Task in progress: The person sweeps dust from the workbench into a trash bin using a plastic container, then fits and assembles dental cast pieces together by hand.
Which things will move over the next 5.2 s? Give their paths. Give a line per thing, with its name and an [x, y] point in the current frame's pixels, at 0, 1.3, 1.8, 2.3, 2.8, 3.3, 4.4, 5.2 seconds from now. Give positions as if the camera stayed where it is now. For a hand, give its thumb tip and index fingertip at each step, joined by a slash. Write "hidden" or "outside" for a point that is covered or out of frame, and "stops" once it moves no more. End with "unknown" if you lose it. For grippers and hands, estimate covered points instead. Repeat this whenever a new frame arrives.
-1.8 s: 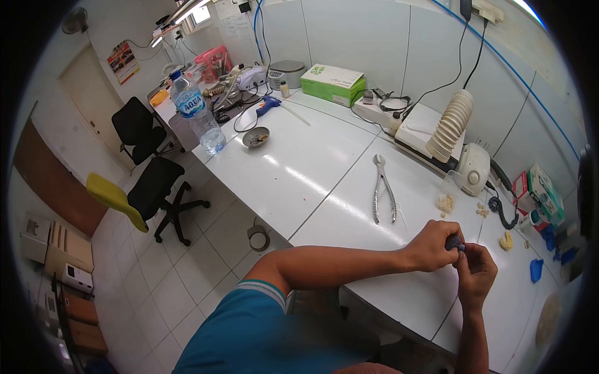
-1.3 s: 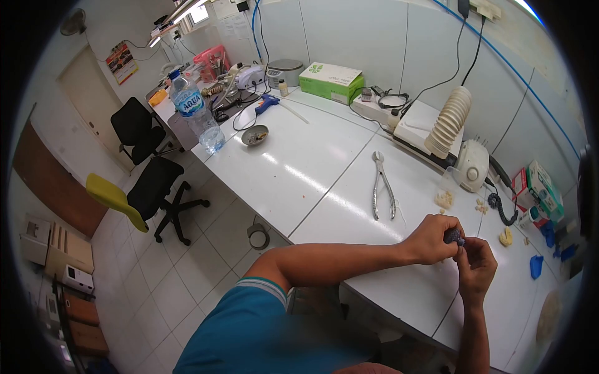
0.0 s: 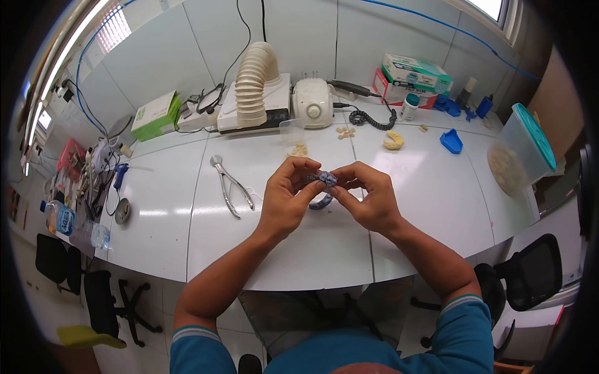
flat blue-gray cast base fragment: [315, 178] [330, 171] [330, 170] [331, 171] [334, 174] [331, 164] [329, 169] [326, 172]
left hand: [324, 184]/[318, 169] [326, 191]/[325, 178] [328, 191]/[327, 177] [329, 191]/[329, 179] [330, 194]/[330, 181] [328, 185]/[329, 174] [327, 186]/[329, 180] [323, 186]/[325, 180]
right hand: [334, 189]/[334, 176] [335, 187]/[331, 184] [337, 186]/[334, 185] [337, 186]/[334, 186] [337, 189]/[334, 189] [337, 182]/[337, 176] [333, 187]/[336, 183] [332, 191]/[332, 185]

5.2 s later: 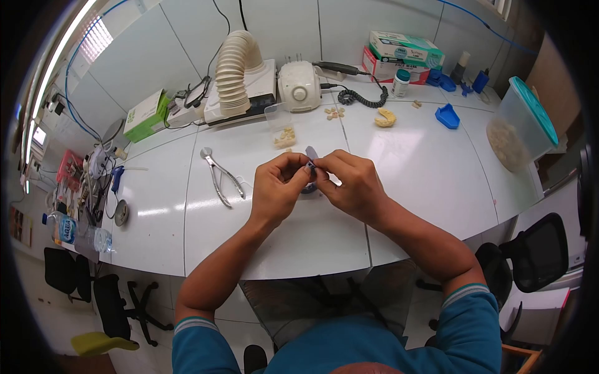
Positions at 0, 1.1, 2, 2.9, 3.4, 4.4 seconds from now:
flat blue-gray cast base fragment: [312, 153] [304, 152] [302, 152] [303, 150] [313, 140] [322, 146]
right hand: [319, 173]/[319, 166] [312, 178]/[315, 171] [311, 177]/[316, 172] [316, 162]/[313, 157] [326, 150]/[323, 144] [322, 167]/[317, 161]

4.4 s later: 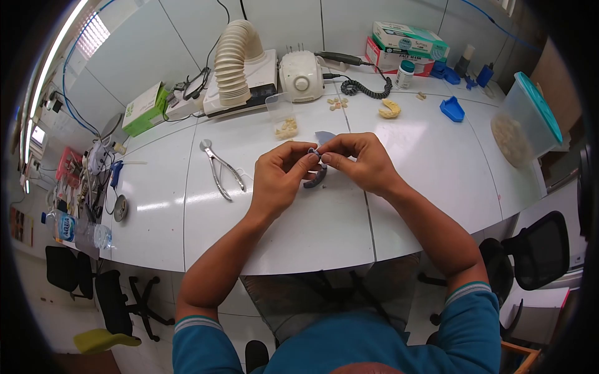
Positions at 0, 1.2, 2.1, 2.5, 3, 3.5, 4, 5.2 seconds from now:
small blue-gray dental cast tooth piece: [314, 152] [311, 156] [317, 168] [319, 160] [317, 158] [311, 165] [317, 157] [305, 156]
left hand: [315, 157]/[316, 147] [318, 161]/[307, 153] [321, 174]/[318, 169] [318, 165]/[318, 156] [310, 151]/[311, 155] [304, 148]/[309, 160] [310, 153]/[309, 153] [299, 165]/[300, 157]
right hand: [325, 158]/[320, 153] [320, 155]/[318, 157] [322, 165]/[325, 171] [334, 154]/[330, 153] [324, 166]/[321, 154] [321, 167]/[318, 159] [323, 162]/[321, 153] [345, 149]/[337, 140]

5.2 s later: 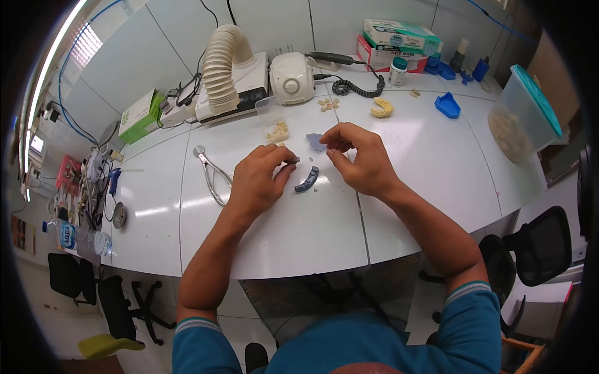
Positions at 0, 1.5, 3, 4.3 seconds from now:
small blue-gray dental cast tooth piece: [295, 160] [313, 181] [321, 154] [349, 159]
curved blue-gray dental cast arch piece: [308, 180] [305, 184] [313, 174] [307, 157]
left hand: [289, 169]/[290, 161] [304, 192]/[300, 181] [303, 180]/[297, 171] [302, 166]/[296, 152]
right hand: [334, 151]/[326, 142] [323, 183]/[316, 176] [328, 158]/[317, 149] [320, 160]/[327, 158]

